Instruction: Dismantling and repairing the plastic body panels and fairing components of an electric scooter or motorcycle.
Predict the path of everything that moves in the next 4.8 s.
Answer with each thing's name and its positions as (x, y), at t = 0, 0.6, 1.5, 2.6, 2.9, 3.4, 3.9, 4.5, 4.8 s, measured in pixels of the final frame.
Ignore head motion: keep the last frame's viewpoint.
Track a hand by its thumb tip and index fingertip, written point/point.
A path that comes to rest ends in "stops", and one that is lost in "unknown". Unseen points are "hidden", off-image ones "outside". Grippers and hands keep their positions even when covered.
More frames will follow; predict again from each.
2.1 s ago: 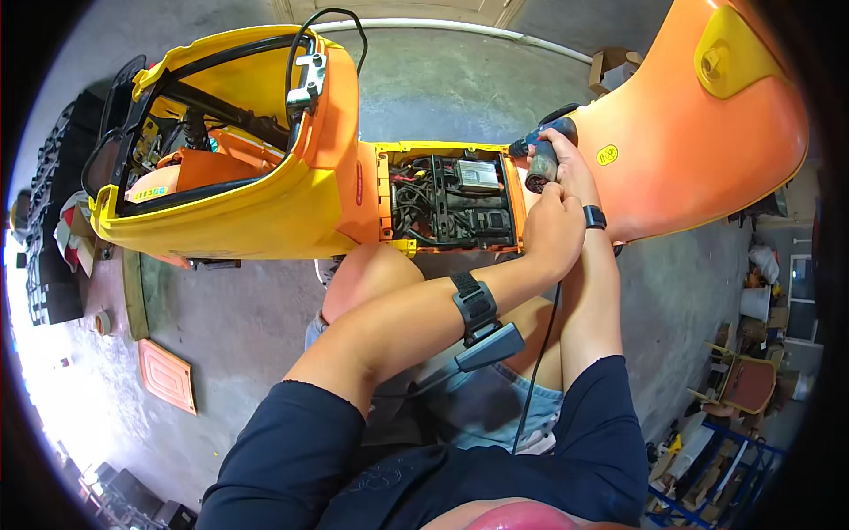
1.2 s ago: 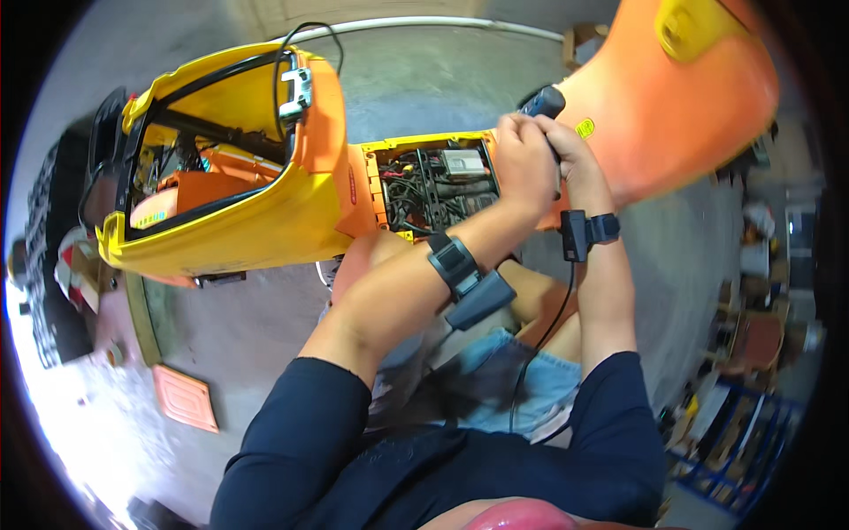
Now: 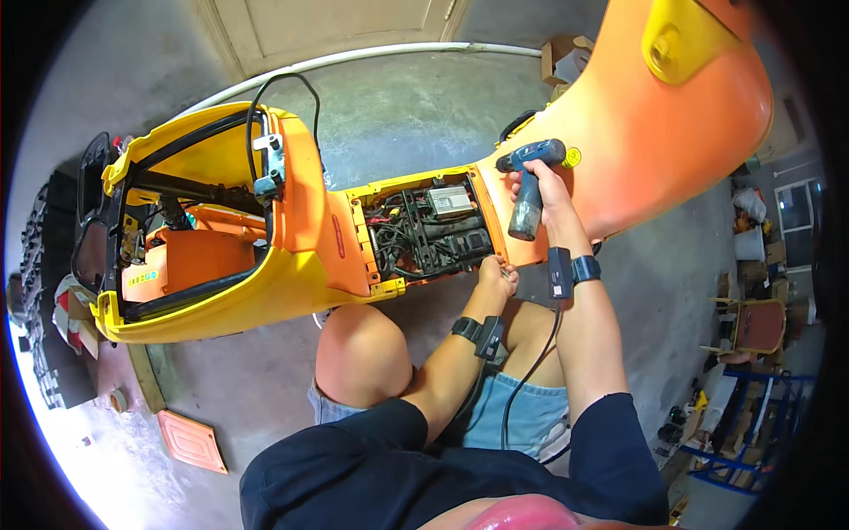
cordless drill: (531, 175) (499, 166) (496, 161) (495, 163) stops
right hand: (527, 162)/(520, 169) (490, 152)/(486, 163) (485, 146)/(487, 156) (486, 147)/(485, 157) (482, 144)/(482, 155) (479, 142)/(481, 154) stops

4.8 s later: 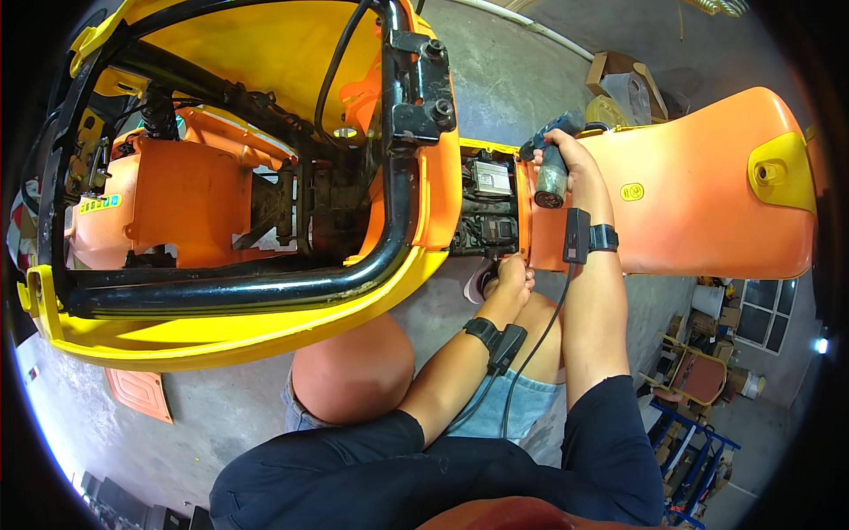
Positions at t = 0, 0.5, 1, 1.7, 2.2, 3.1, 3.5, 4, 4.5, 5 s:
cordless drill: (553, 156) (588, 187) (586, 263) (601, 209) (617, 189) (551, 147) (576, 224) (575, 236) (553, 237) (540, 230)
left hand: (523, 263)/(519, 258) (508, 246)/(512, 248) (490, 166)/(492, 155) (470, 140)/(468, 140) (529, 225)/(523, 230) (482, 291)/(481, 288) (540, 317)/(531, 312) (328, 297)/(340, 288) (333, 247)/(332, 250) (388, 282)/(391, 271)
right hand: (545, 131)/(541, 142) (588, 169)/(577, 176) (589, 257)/(588, 235) (598, 225)/(602, 211) (603, 209)/(609, 196) (557, 191)/(551, 186) (591, 203)/(575, 202) (599, 220)/(590, 214) (571, 219)/(557, 213) (552, 206)/(538, 206)

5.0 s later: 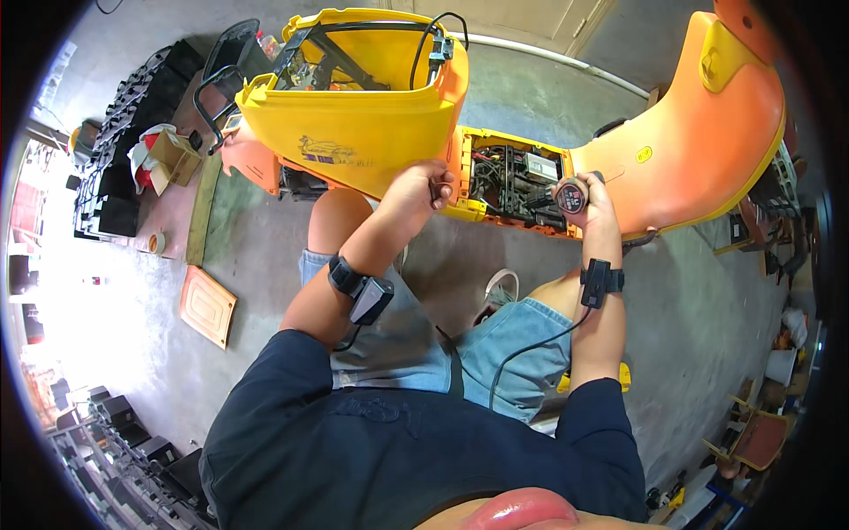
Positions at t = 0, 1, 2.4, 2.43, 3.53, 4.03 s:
left hand: (440, 169)/(443, 166) (456, 169)/(458, 166) (461, 180)/(465, 178) (462, 179)/(466, 177) (414, 155)/(417, 158) (403, 155)/(408, 160)

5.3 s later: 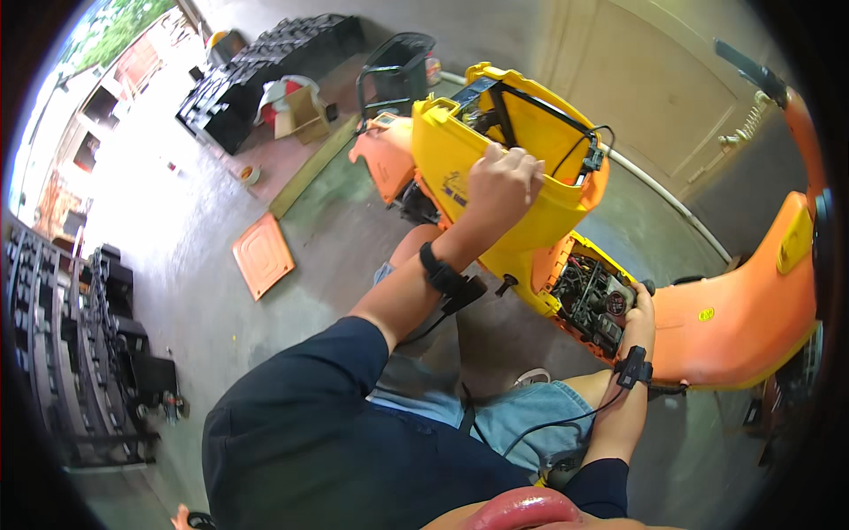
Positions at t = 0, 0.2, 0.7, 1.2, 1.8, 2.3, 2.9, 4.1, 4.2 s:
cordless drill: (626, 299) (629, 302) (630, 298) (635, 297) (625, 281) hidden hidden (600, 300) (596, 301)
left hand: (535, 166)/(530, 166) (548, 179)/(545, 180) (548, 176)/(541, 172) (551, 173)/(542, 176) (571, 172)/(562, 174) (573, 171)/(563, 174) (585, 175)/(567, 175) (433, 155)/(434, 158) (432, 156)/(433, 159)
right hand: (629, 293)/(626, 285) (632, 285)/(631, 272) (636, 305)/(637, 281) (638, 282)/(635, 279) (618, 276)/(627, 278) (608, 275)/(617, 277) (604, 279)/(612, 281) (614, 272)/(635, 266) (611, 271)/(630, 265)

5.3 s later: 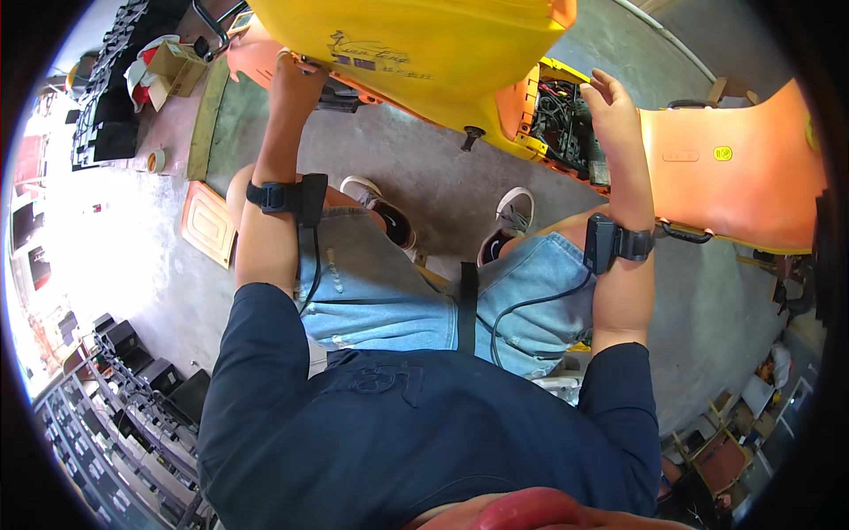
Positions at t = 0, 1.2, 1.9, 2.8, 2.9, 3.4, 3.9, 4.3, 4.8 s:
left hand: (329, 67)/(311, 55) (335, 66)/(325, 53) (328, 68)/(315, 54) (420, 122)/(422, 113) (429, 140)/(425, 119) (419, 151)/(421, 117) (422, 123)/(421, 114) (427, 127)/(425, 112) (428, 127)/(427, 115)
right hand: (590, 87)/(599, 76) (507, 132)/(517, 125) (529, 134)/(510, 125) (529, 137)/(507, 128) (530, 137)/(509, 128) (529, 140)/(512, 133) (515, 135)/(506, 129) (450, 137)/(449, 140) (469, 148)/(477, 144)

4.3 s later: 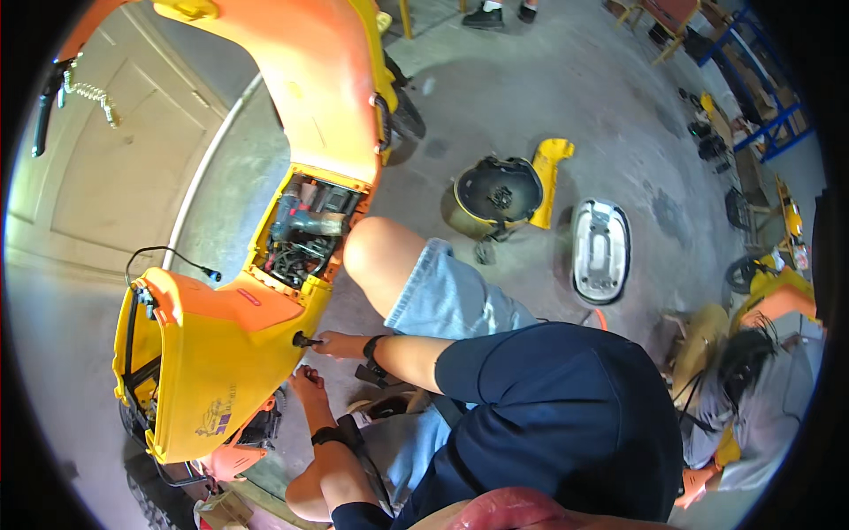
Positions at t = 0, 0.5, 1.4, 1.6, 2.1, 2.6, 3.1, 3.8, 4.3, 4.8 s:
black folding foot peg: (308, 342) (312, 334) (305, 325) (295, 333) (288, 344) (287, 345) (289, 350) (292, 341) (286, 334) (305, 311)
right hand: (310, 351)/(317, 347) (321, 337)/(321, 326) (316, 299)/(323, 305) (299, 302)/(303, 293) (290, 329)/(288, 313) (288, 327)/(283, 311) (289, 325)/(286, 308) (293, 325)/(285, 305) (290, 326)/(289, 311) (308, 282)/(316, 278)

